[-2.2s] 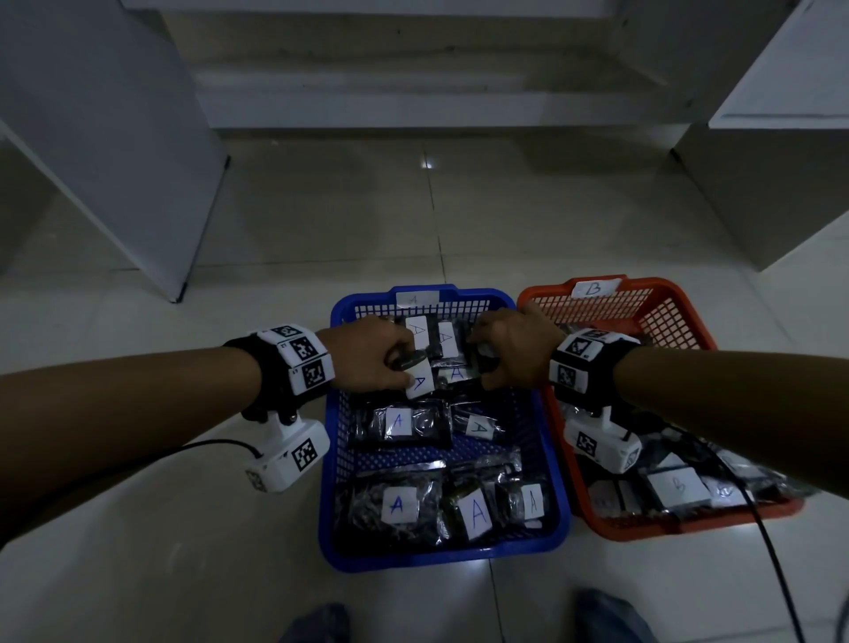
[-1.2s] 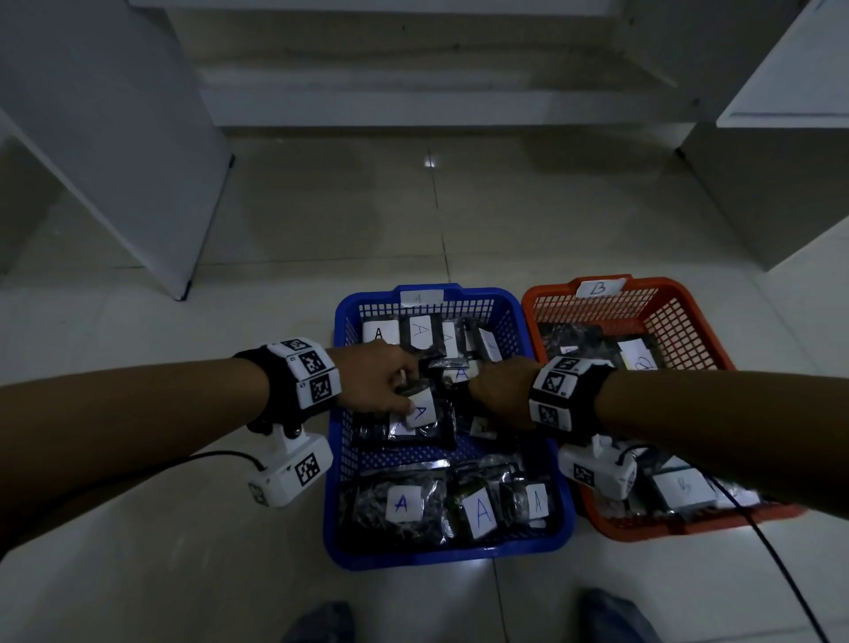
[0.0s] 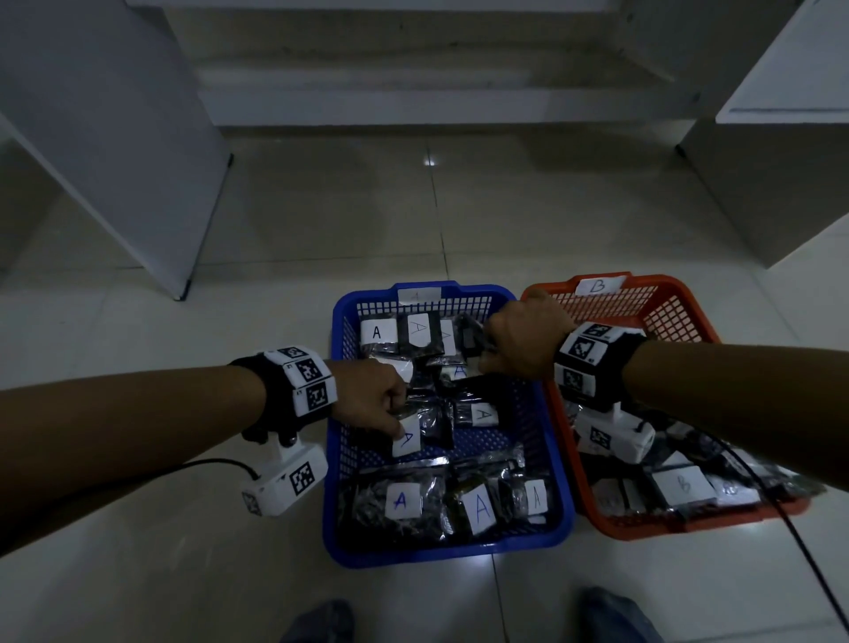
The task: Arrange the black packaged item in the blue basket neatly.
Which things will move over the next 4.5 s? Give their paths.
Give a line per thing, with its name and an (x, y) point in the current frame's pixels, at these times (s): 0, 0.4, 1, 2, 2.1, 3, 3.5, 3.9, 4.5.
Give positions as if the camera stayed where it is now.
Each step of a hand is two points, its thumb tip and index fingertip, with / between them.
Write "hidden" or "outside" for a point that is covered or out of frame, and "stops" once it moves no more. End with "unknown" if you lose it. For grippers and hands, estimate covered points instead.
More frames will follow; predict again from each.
small black packet with A label: (407, 434) (407, 434) (451, 384) (484, 336) stops
small dark packet with blue A label: (478, 509) (478, 509) (478, 509) (478, 509) (478, 509) (478, 509) (468, 476) (435, 386) (426, 380)
left hand: (410, 428)/(395, 411) (410, 430)/(395, 413) (446, 385)/(437, 374) (392, 455)/(407, 441) (390, 456)/(409, 440) (396, 371)/(388, 353) (413, 488)/(404, 457) (388, 392)/(397, 356) (379, 388)/(391, 358)
right hand: (473, 355)/(511, 346) (485, 377)/(483, 355) (452, 404)/(462, 371) (492, 408)/(496, 385) (490, 411)/(494, 386) (461, 425)/(455, 421) (476, 463)/(467, 449) (440, 368)/(443, 373) (440, 358)/(438, 368)

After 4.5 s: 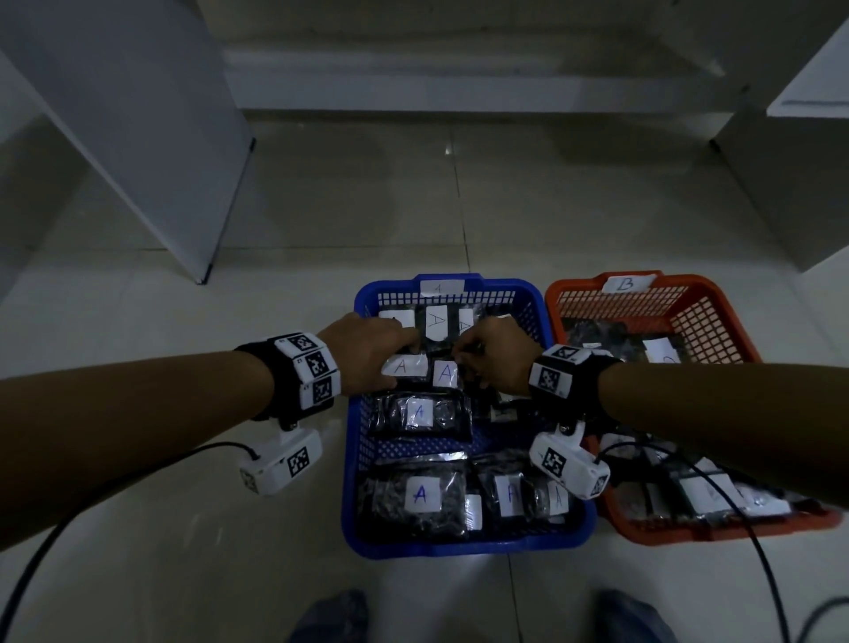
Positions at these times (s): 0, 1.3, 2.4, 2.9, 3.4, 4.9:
small black pouch with blue A label: (508, 495) (508, 495) (508, 495) (474, 403) (400, 415) (400, 410)
small packet with yellowish A label: hidden hidden hidden (502, 502) (502, 502) (436, 414)
left hand: (399, 380)/(412, 350) (463, 441)/(457, 422) (434, 448)/(432, 443) (407, 381)/(400, 376) (403, 423)/(407, 400) (400, 431)/(390, 392)
right hand: (461, 352)/(459, 362) (508, 413)/(508, 390) (500, 441)/(499, 435) (500, 382)/(491, 379) (420, 389)/(422, 383) (446, 390)/(456, 387)

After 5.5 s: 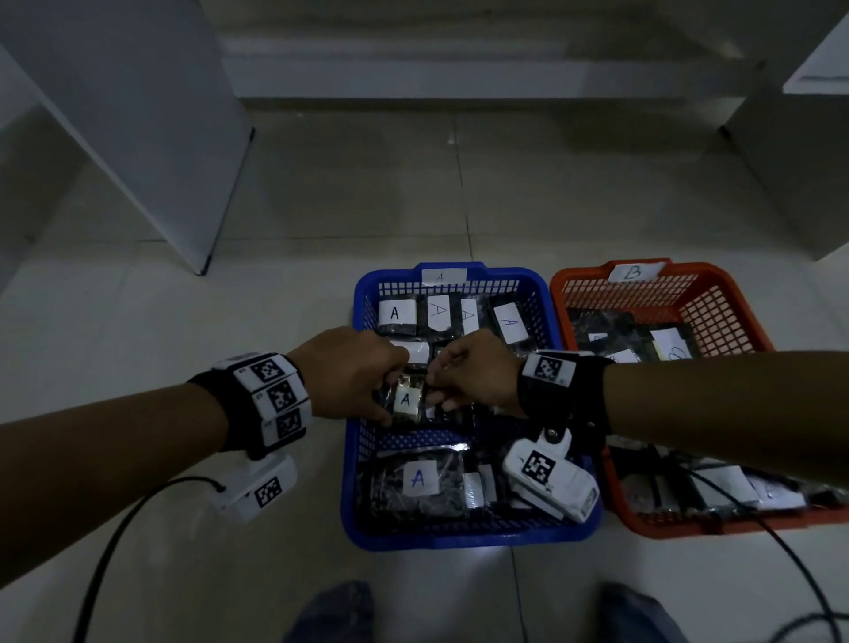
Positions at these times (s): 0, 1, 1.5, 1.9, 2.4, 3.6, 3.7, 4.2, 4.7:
small black packet with wide A label: (528, 497) (537, 489) (520, 420) (449, 401) stops
small shiny packet with A label: hidden hidden (534, 487) (534, 487) (534, 487) (532, 492) (538, 494) (491, 348) (481, 350)
left hand: (393, 418)/(385, 377) (405, 412)/(395, 391) (416, 402)/(413, 400) (402, 417)/(398, 383) (404, 412)/(401, 385) (400, 424)/(401, 386) stops
right hand: (430, 379)/(433, 382) (545, 506)/(543, 462) (533, 429)/(525, 413) (458, 396)/(459, 382) (458, 384)/(454, 388) (548, 503)/(535, 469) (545, 489)/(536, 466) (501, 328)/(494, 325) (506, 391)/(491, 358)

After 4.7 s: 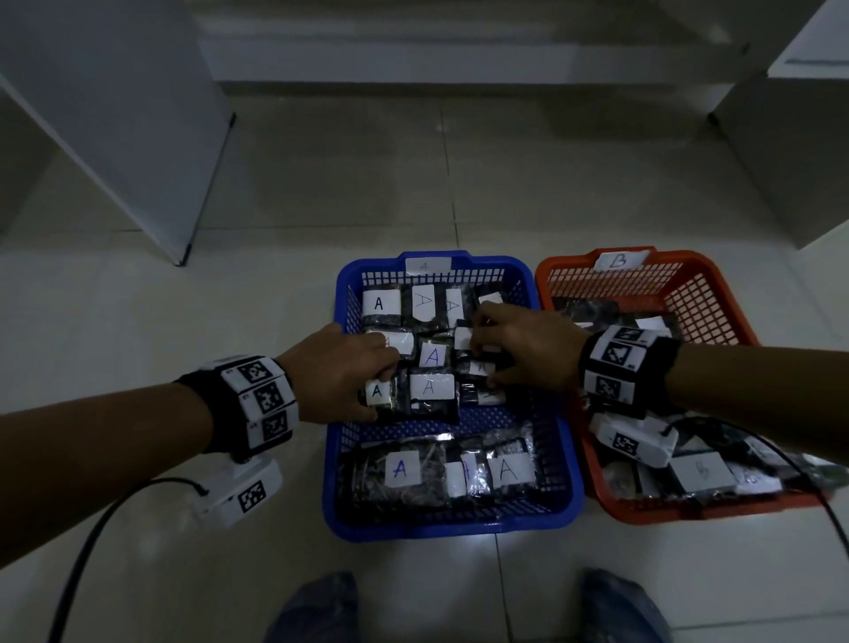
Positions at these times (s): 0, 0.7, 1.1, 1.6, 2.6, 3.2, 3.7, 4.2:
small shiny packet with A label: (511, 469) (511, 469) (512, 469) (518, 461) (465, 298) stops
left hand: (383, 411)/(383, 377) (390, 407)/(388, 379) (389, 407)/(387, 387) (392, 414)/(389, 400) (390, 385)/(396, 365) (414, 404)/(409, 403) (399, 514)/(409, 450) (400, 516)/(440, 414)
right hand: (489, 380)/(475, 347) (500, 365)/(490, 355) (517, 458)/(511, 436) (510, 446)/(497, 429) (481, 275)/(480, 271) (489, 388)/(491, 382) (515, 395)/(513, 396) (530, 372)/(516, 377)

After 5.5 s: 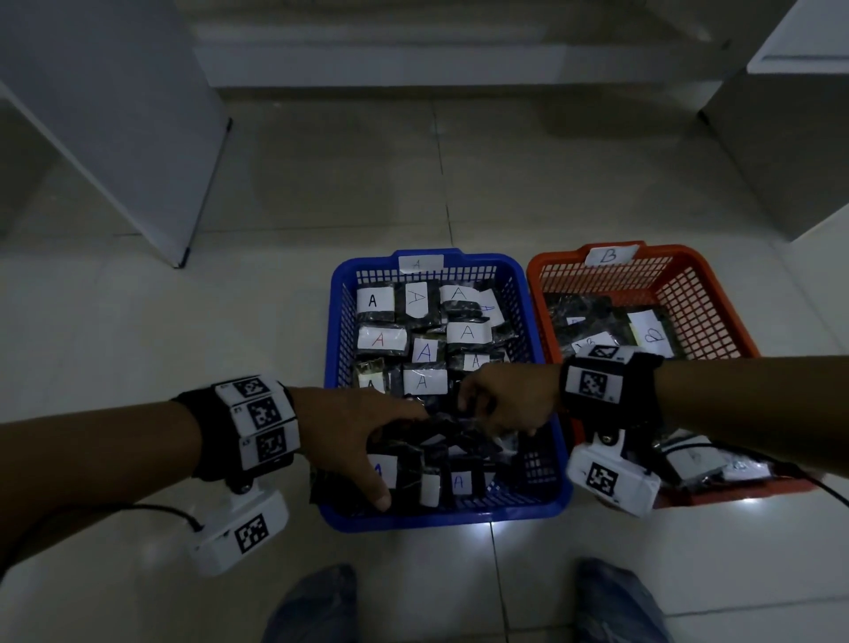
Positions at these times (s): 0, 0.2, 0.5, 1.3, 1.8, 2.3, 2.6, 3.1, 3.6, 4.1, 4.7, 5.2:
large clear-wrapped dark packet with A label: (486, 431) (477, 417) (486, 385) (464, 399) (491, 380) (484, 409) (485, 407) (491, 407) stops
long dark packet with A label: hidden hidden hidden hidden hidden hidden (454, 445) (451, 435) (477, 314) (459, 287) (454, 290) (451, 288)
flat black packet with A label: hidden hidden hidden hidden hidden hidden (420, 434) (417, 427) (416, 426) (419, 422) (401, 325) (394, 320)
left hand: (398, 500)/(432, 434) (393, 499)/(433, 428) (389, 498)/(427, 433) (412, 396)/(410, 396) (419, 451)/(420, 426) (423, 441)/(417, 433) (398, 508)/(445, 415) (411, 420)/(423, 404) (405, 407)/(412, 405) (412, 402)/(418, 403) (394, 291)/(395, 286) (380, 300)/(374, 271)
right hand: (483, 423)/(471, 413) (480, 399)/(481, 401) (496, 365)/(500, 375) (479, 384)/(476, 380) (496, 360)/(496, 357) (479, 387)/(479, 381) (489, 398)/(475, 375) (465, 408)/(463, 400) (509, 266)/(499, 273) (506, 269)/(503, 266) (483, 287)/(468, 288) (474, 304)/(459, 299)

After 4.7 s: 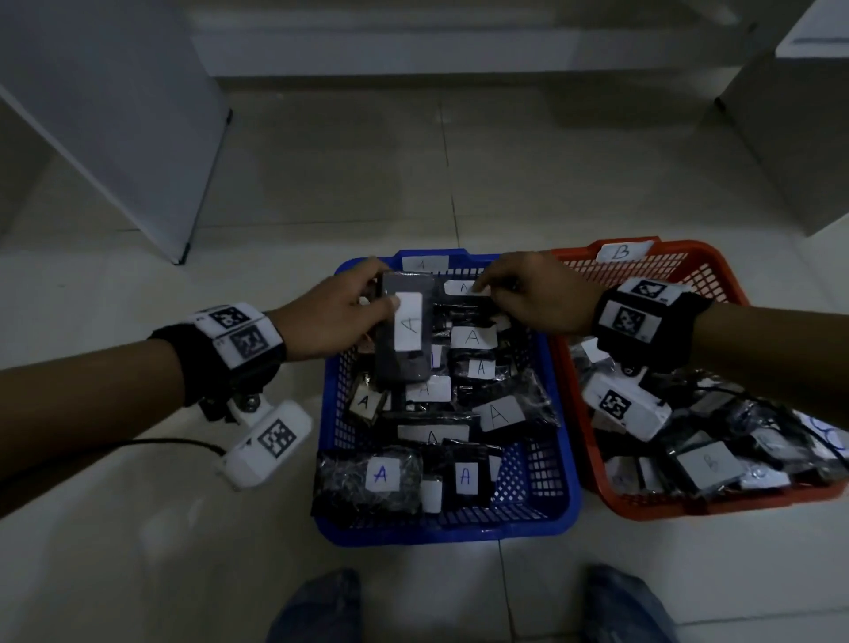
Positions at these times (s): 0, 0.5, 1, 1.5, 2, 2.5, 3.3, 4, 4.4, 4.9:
large clear-wrapped dark packet with A label: (504, 411) (504, 411) (504, 411) (504, 411) (487, 322) (477, 330) stops
black packet with long A label: (432, 432) (432, 432) (432, 432) (432, 432) (432, 432) (432, 432) (474, 425) (476, 445) (474, 440) (454, 439)
left hand: (398, 291)/(399, 286) (384, 300)/(377, 269) (410, 365)/(400, 316) (418, 364)/(397, 320) (385, 423)/(381, 372) (378, 410)/(370, 379) (381, 488)/(378, 451) (382, 490)/(381, 453) (381, 489)/(380, 453) (380, 474)/(381, 449)
right hand: (491, 286)/(475, 286) (482, 304)/(465, 298) (486, 309)/(459, 301) (491, 311)/(489, 312) (525, 295)/(517, 300) (511, 317)/(497, 300) (500, 401)/(514, 407) (503, 411)/(490, 422) (502, 405)/(506, 410) (463, 443)/(495, 449)

